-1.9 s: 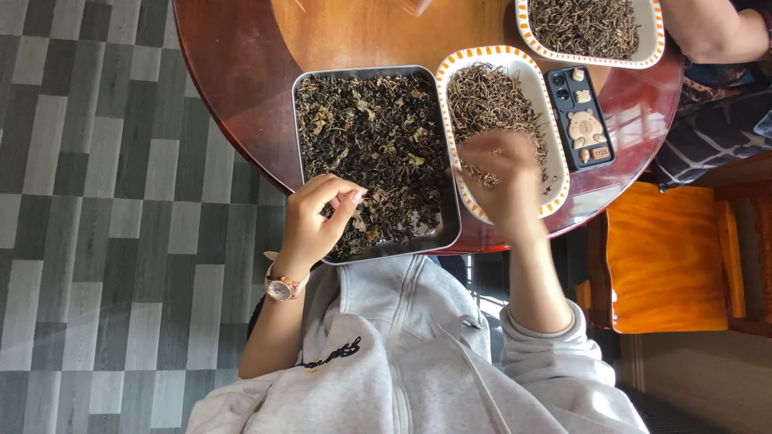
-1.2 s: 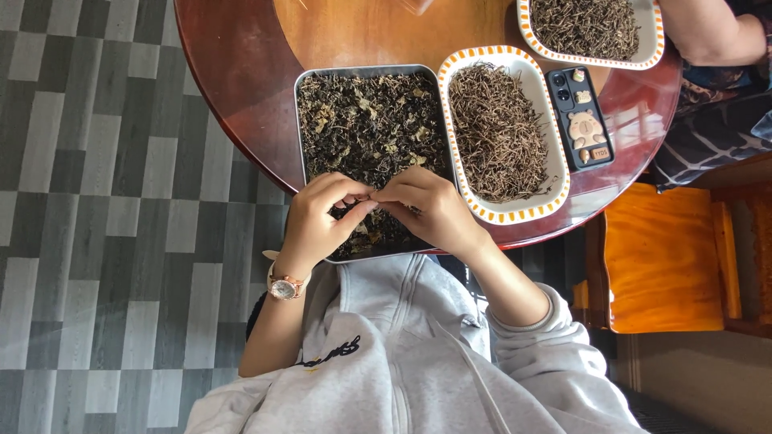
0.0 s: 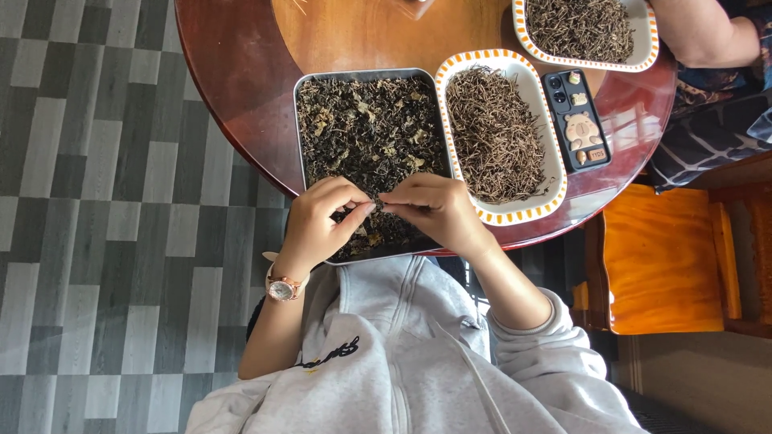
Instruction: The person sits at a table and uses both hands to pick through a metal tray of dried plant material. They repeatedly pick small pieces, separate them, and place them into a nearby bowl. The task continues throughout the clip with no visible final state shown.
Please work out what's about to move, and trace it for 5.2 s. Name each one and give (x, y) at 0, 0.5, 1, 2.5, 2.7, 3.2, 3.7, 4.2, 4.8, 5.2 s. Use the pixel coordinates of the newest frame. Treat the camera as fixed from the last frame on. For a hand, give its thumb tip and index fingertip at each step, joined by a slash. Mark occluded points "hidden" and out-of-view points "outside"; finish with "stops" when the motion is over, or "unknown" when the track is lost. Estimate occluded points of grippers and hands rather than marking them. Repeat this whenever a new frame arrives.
left hand: (368, 201)/(366, 206) (372, 202)/(371, 206) (369, 201)/(368, 206) (376, 211)/(374, 211) (378, 214)/(374, 210) (375, 211)/(375, 209) (365, 196)/(365, 198) (365, 196)/(366, 200) (370, 202)/(370, 205) (370, 209)/(370, 204)
right hand: (383, 204)/(381, 201) (461, 147)/(455, 142) (409, 203)/(413, 200) (394, 207)/(399, 206) (377, 209)/(383, 207) (381, 202)/(387, 205) (378, 237)/(362, 211) (418, 198)/(409, 183) (387, 212)/(392, 207) (376, 201)/(382, 202)

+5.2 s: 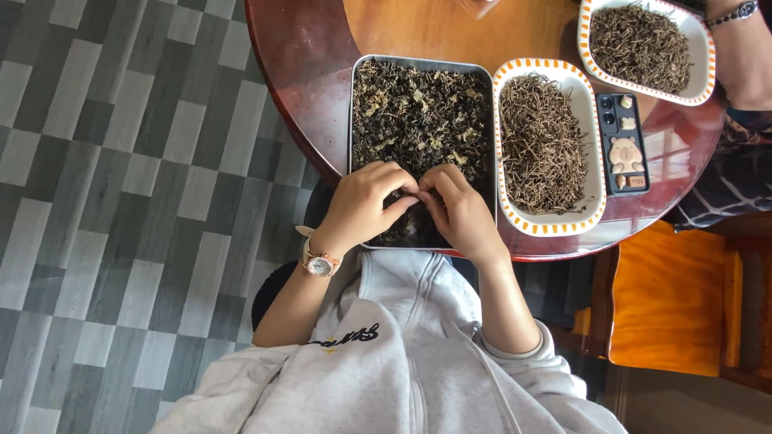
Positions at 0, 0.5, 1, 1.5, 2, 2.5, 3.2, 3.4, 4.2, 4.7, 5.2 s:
left hand: (410, 199)/(412, 193) (407, 195)/(405, 195) (406, 184)/(413, 184) (406, 193)/(410, 191) (408, 198)/(411, 197) (418, 211)/(412, 210) (416, 199)/(413, 200) stops
right hand: (418, 191)/(424, 193) (432, 183)/(431, 174) (421, 204)/(420, 196) (421, 193)/(423, 188) (429, 188)/(428, 181) (417, 213)/(417, 205) (522, 200)/(514, 189) (454, 236)/(441, 225) (444, 233)/(448, 225) (464, 206)/(460, 199) (449, 220)/(451, 217)

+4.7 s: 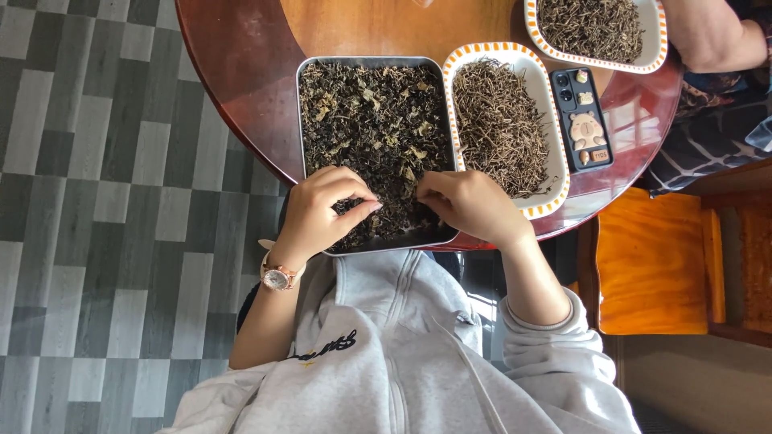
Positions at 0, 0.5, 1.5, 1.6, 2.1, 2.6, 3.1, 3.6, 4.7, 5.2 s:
left hand: (375, 200)/(369, 203) (376, 200)/(370, 203) (377, 200)/(372, 202) (377, 200)/(372, 203) (376, 199)/(371, 203) (376, 200)/(372, 203) (375, 201)/(371, 205) (376, 199)/(370, 204) (377, 199)/(371, 202) (282, 138)/(290, 126)
right hand: (427, 202)/(422, 196) (416, 217)/(417, 214) (416, 214)/(416, 209) (412, 212)/(418, 209) (428, 196)/(426, 197) (509, 117)/(506, 102) (400, 229)/(400, 220) (416, 196)/(410, 196) (431, 176)/(425, 173) (438, 152)/(444, 116)

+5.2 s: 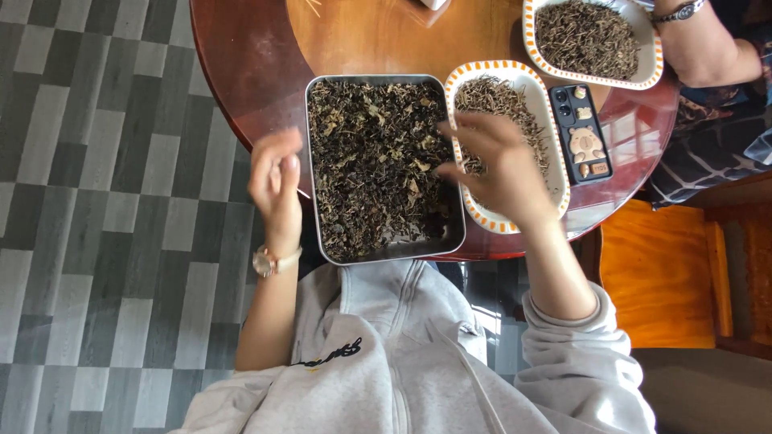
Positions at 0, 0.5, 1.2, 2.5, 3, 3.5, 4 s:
left hand: (292, 152)/(299, 141) (314, 123)/(303, 79) (314, 121)/(313, 82) (313, 119)/(316, 84) stops
right hand: (441, 166)/(446, 131) (337, 257)/(315, 199) (338, 232)/(325, 210) (368, 151)/(382, 130) (360, 168)/(364, 169) (365, 185)/(375, 189) (360, 196)/(370, 195)

